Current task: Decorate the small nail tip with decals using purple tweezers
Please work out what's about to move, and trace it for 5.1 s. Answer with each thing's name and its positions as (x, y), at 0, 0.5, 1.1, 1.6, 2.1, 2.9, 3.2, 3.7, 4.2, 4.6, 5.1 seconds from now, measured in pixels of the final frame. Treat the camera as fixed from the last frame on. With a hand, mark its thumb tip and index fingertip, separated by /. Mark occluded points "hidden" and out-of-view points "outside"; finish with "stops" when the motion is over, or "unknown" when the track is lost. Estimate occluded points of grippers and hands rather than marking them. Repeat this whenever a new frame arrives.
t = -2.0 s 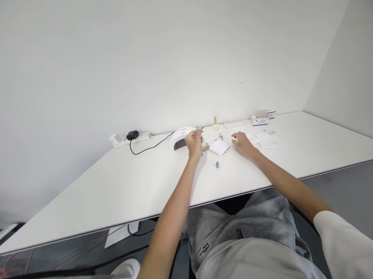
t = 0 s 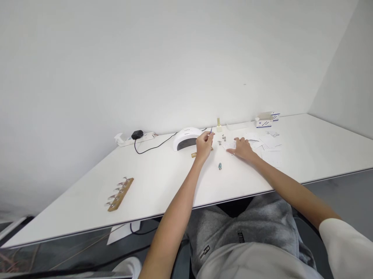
purple tweezers: (210, 134) (213, 139) (214, 139) (212, 137) (215, 138) (218, 140) (219, 141) stops
right hand: (227, 149)/(234, 141) (232, 153)/(237, 143) (232, 141)/(232, 137) (229, 142)/(227, 140) stops

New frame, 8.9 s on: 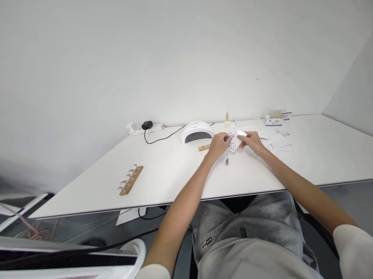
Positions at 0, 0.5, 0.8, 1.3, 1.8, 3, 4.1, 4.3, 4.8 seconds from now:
left hand: (230, 138)/(230, 141) (230, 138)/(230, 141) (230, 138)/(230, 141) (230, 138)/(230, 142) (231, 138)/(231, 142) (229, 136)/(232, 134) (231, 137)/(233, 137) stops
right hand: (235, 136)/(237, 138) (235, 136)/(237, 138) (235, 136)/(237, 139) (235, 136)/(238, 139) (236, 136)/(238, 139) (241, 131)/(249, 136) (239, 135)/(246, 139) stops

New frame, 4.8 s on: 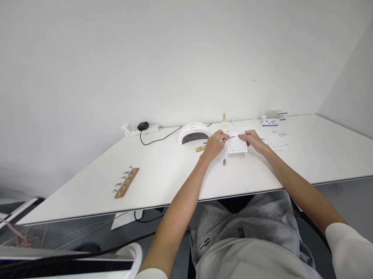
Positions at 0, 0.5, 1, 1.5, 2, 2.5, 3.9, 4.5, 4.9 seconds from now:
purple tweezers: (224, 139) (222, 136) (218, 131) (218, 131) (222, 135) (224, 140) stops
small nail tip on metal stand: (224, 162) (224, 162) (224, 162) (224, 162) (236, 139) (237, 136) stops
white nail decal sheet: (237, 143) (239, 145) (242, 148) stops
left hand: (227, 137)/(229, 138) (226, 136)/(229, 135) (224, 133)/(221, 132) (224, 133)/(221, 132) (227, 134)/(225, 135) (230, 138)/(229, 140) stops
right hand: (237, 136)/(243, 140) (243, 141)/(245, 136) (229, 167)/(225, 161) (223, 165)/(224, 163) (237, 141)/(237, 140) (237, 138)/(236, 136) stops

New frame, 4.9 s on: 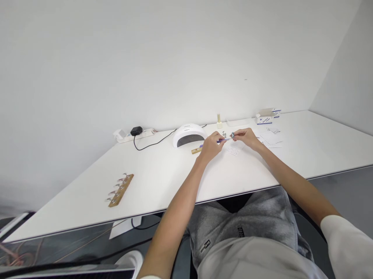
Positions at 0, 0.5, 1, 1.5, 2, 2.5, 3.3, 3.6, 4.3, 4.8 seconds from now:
purple tweezers: (220, 141) (214, 128) (211, 131) (213, 131) stops
left hand: (225, 139)/(225, 141) (217, 129)/(218, 129) (218, 127)/(213, 130) (216, 126)/(216, 131) (219, 128)/(217, 132) stops

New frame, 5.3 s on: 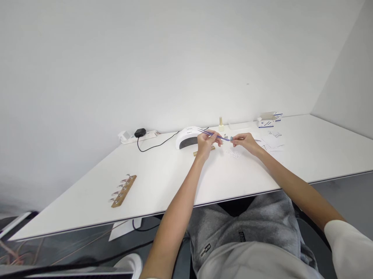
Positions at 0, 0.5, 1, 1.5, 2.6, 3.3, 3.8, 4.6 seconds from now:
small nail tip on metal stand: (231, 139) (231, 141) (230, 142) (225, 155) (224, 165) stops
white nail decal sheet: (236, 151) (236, 151) (236, 151) (236, 151) (236, 151) (233, 150) (233, 143) (233, 142)
left hand: (220, 132)/(218, 136) (221, 133)/(219, 136) (217, 131)/(215, 134) (213, 130)/(212, 133) (214, 130)/(212, 134) (215, 132)/(213, 129) (219, 134)/(220, 136) (219, 134)/(221, 138)
right hand: (231, 141)/(232, 141) (230, 143)/(231, 143) (231, 144)/(230, 142) (226, 158)/(225, 156) (229, 164)/(224, 160) (236, 154)/(240, 144) (232, 142)/(233, 137) (232, 137)/(235, 140)

